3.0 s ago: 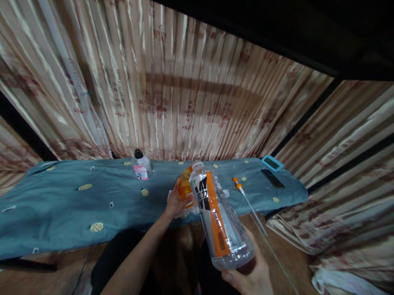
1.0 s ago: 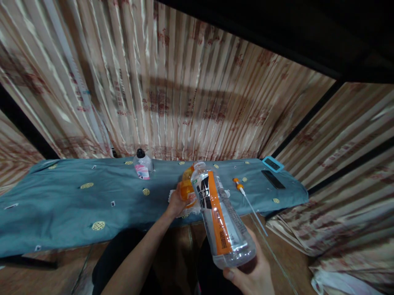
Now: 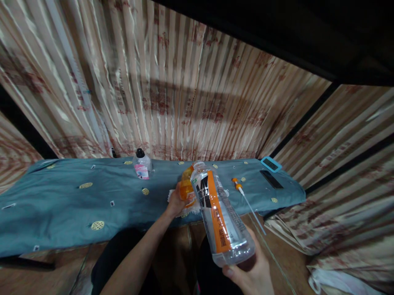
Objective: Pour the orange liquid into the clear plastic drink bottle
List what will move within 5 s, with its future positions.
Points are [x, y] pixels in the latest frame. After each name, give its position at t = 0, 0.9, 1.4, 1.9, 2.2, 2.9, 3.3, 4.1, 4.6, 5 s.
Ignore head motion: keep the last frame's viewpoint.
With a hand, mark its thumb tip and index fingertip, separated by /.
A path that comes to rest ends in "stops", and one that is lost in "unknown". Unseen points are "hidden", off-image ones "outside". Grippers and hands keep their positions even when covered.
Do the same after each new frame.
right hand: [224, 263]/[236, 225] [230, 267]/[238, 230] [233, 267]/[236, 230] [231, 265]/[235, 229] [230, 264]/[235, 227] [230, 267]/[237, 227] [228, 269]/[236, 227] [226, 265]/[234, 227] stops

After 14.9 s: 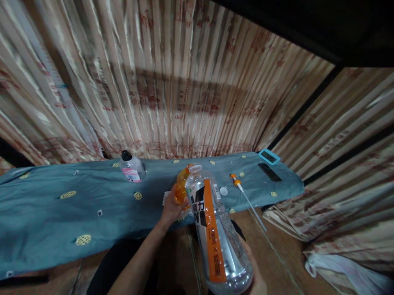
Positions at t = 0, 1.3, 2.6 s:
right hand: [227, 294]/[231, 234] [225, 286]/[231, 234] outside/[229, 235]

